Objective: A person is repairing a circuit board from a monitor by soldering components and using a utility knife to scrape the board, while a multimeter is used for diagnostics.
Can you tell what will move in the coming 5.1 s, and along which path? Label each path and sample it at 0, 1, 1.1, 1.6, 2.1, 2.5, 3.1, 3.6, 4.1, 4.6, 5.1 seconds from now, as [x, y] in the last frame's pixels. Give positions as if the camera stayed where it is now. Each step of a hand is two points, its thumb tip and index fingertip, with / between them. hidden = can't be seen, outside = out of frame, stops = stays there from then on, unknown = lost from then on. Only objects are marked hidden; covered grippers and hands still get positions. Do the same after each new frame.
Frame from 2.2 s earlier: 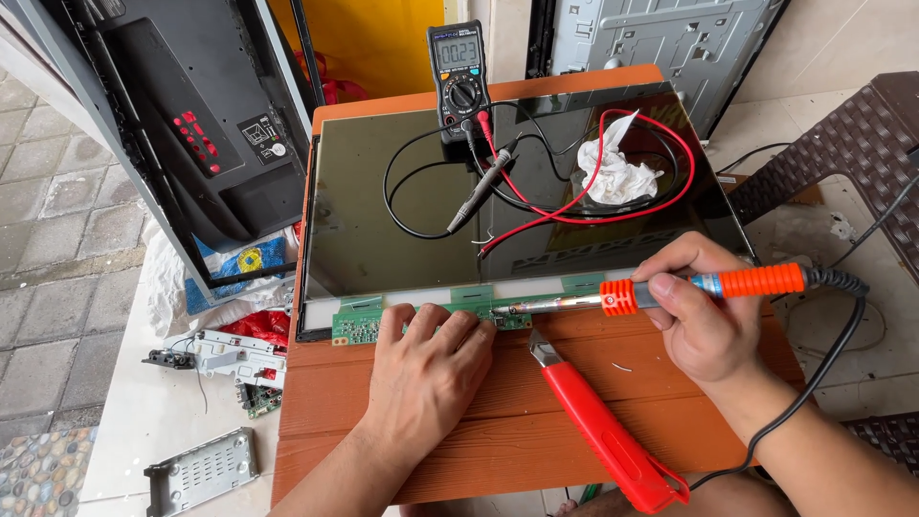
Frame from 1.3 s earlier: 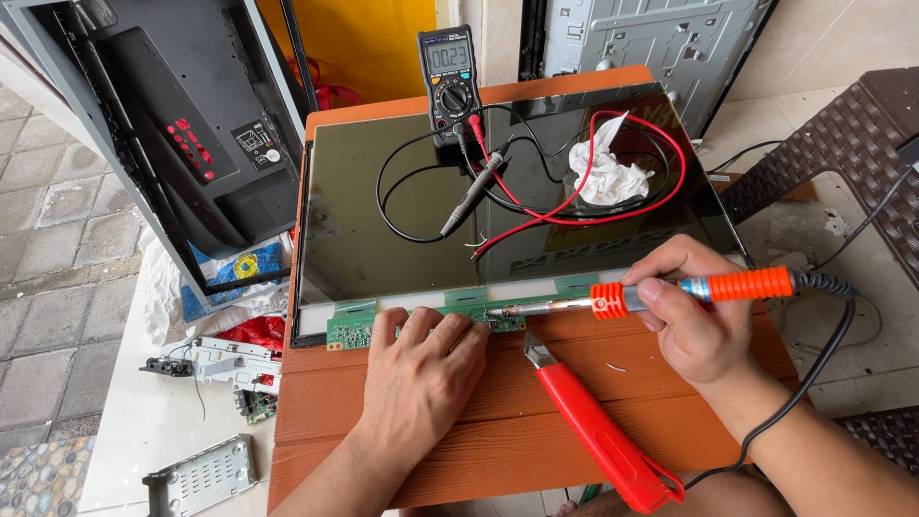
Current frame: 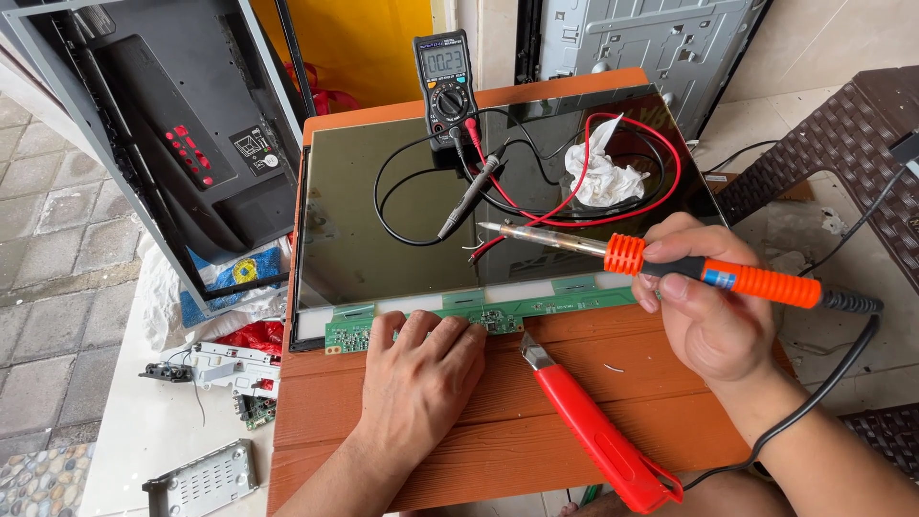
orange soldering iron: [661, 261] [646, 309] stops
right hand: [672, 283]/[657, 260] [648, 320]/[631, 303] stops

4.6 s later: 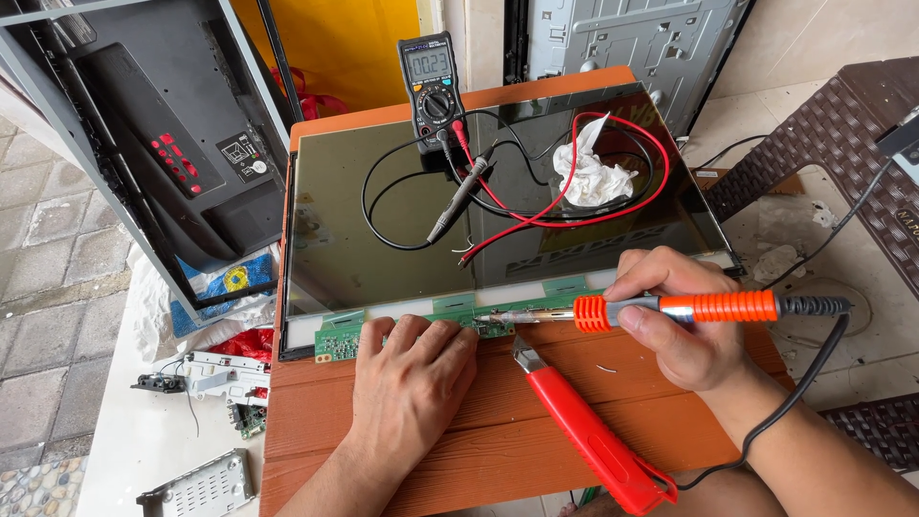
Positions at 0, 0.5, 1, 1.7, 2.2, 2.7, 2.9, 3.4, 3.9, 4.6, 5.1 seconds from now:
orange soldering iron: [632, 312] [631, 311] [644, 305] outside [795, 241] [638, 276] [639, 277] [643, 276] [647, 271] [641, 283] [634, 289]
right hand: [633, 321]/[618, 306] [631, 322]/[617, 306] [644, 313]/[631, 298] outside [818, 245]/[806, 223] [649, 267]/[627, 267] [652, 266]/[631, 267] [662, 268]/[639, 266] [665, 265]/[641, 264] [653, 276]/[630, 274] [646, 280]/[622, 278]

